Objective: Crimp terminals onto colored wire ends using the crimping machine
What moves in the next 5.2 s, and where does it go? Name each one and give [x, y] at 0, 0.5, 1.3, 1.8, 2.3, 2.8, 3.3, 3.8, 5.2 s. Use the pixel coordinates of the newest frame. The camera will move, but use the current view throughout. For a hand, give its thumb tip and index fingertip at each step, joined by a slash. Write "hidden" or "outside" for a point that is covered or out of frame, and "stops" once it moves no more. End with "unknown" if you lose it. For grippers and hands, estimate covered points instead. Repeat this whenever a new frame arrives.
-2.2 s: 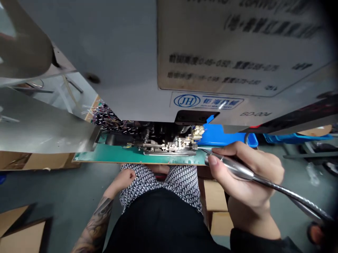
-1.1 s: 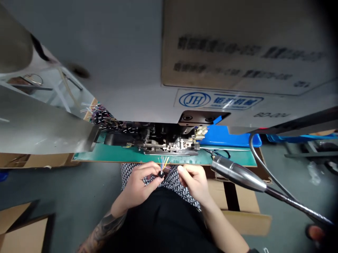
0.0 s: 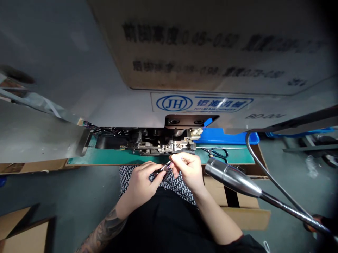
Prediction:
short black cable with colored wires: [164, 168] [164, 162] [165, 157] [165, 156] [165, 158] [166, 158] [165, 158] [163, 162] [165, 157]
left hand: [163, 171]/[165, 171] [159, 166]/[162, 171] [157, 159]/[161, 160] [157, 159]/[161, 159] [160, 161]/[158, 172] [159, 159]/[162, 162] [158, 161]/[162, 162] [160, 162]/[155, 174] [158, 159]/[161, 162]
right hand: [168, 159]/[169, 164] [167, 167]/[168, 165] [170, 149]/[170, 158] [167, 150]/[167, 158] [168, 156]/[167, 159] [170, 149]/[169, 159] [167, 151]/[166, 158] [167, 160]/[166, 166] [169, 148]/[170, 159]

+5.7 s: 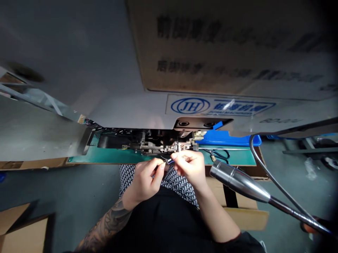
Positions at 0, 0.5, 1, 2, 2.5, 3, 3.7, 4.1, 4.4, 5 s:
short black cable with colored wires: [168, 162] [167, 164] [167, 162] [167, 159] [169, 163] [170, 169] [171, 172] [172, 174] [167, 168] [169, 166]
left hand: [162, 163]/[163, 169] [163, 167]/[164, 173] [162, 163]/[162, 171] [160, 160]/[163, 162] [160, 164]/[165, 161] [164, 169]/[166, 172] [165, 172]/[168, 176] [169, 173]/[172, 176] [166, 170]/[167, 176] [168, 167]/[168, 170]
right hand: [171, 153]/[171, 162] [169, 157]/[170, 164] [171, 156]/[169, 160] [170, 151]/[168, 158] [175, 162]/[173, 161] [173, 169]/[173, 171] [172, 174]/[170, 176] [172, 176]/[170, 176] [176, 163]/[174, 156] [173, 164]/[174, 169]

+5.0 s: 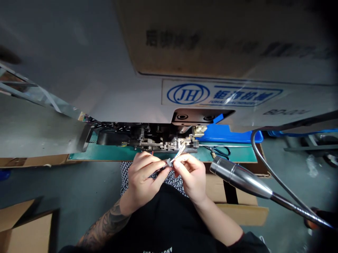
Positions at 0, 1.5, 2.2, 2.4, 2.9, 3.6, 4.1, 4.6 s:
short black cable with colored wires: [169, 163] [171, 165] [172, 168] [172, 168] [172, 168] [167, 173] [165, 172] [160, 169]
left hand: [168, 164]/[168, 167] [172, 170]/[173, 161] [170, 170]/[173, 168] [170, 171]/[173, 170] [170, 171]/[172, 169] [174, 169]/[176, 165] [170, 169]/[165, 155] [172, 173]/[173, 173]
right hand: [173, 160]/[174, 165] [176, 162]/[176, 169] [177, 165]/[176, 174] [177, 166]/[176, 174] [176, 167]/[176, 168] [172, 171]/[171, 175] [220, 155]/[218, 152] unknown

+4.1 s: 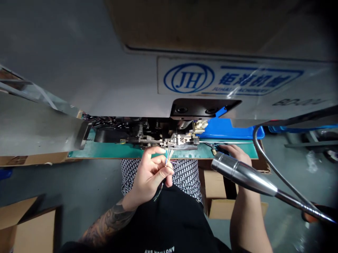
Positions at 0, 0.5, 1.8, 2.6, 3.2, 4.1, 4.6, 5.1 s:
short black cable with colored wires: [165, 169] [160, 166] [161, 169] [162, 169] [162, 169] [166, 167] [172, 172] [170, 162]
dark-handled wire snips: [217, 148] hidden [184, 175] [185, 176] [184, 174] [219, 147] stops
left hand: [171, 166]/[165, 152] [172, 170]/[173, 170] [164, 165]/[161, 167] [164, 165]/[163, 167] [164, 164]/[163, 166] [167, 171]/[171, 148] [151, 170]/[156, 172] [167, 164]/[170, 166]

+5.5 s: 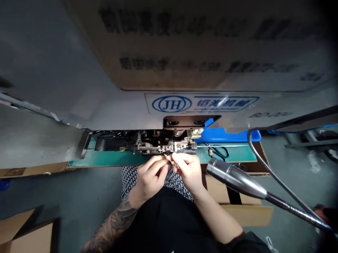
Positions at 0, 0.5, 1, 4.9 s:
left hand: [165, 165]/[170, 163] [167, 162]/[172, 160] [166, 161]/[172, 160] [127, 175]/[128, 177]
right hand: [171, 153]/[169, 165] [169, 149]/[179, 169] [170, 148]/[178, 167] unknown

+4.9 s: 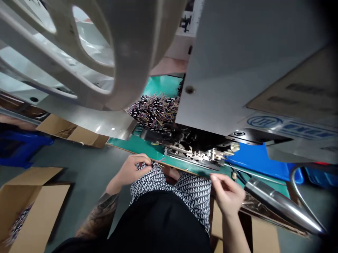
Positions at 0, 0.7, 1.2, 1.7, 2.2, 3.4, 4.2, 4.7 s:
short black cable with colored wires: [151, 164] [187, 175] [192, 166] [191, 163] [191, 165] stops
left hand: [151, 166]/[150, 168] [184, 178]/[184, 183] [186, 166]/[189, 168] [185, 163]/[186, 167] [184, 164]/[189, 166] [184, 162]/[188, 165] [185, 165]/[189, 167] [184, 167]/[185, 171]

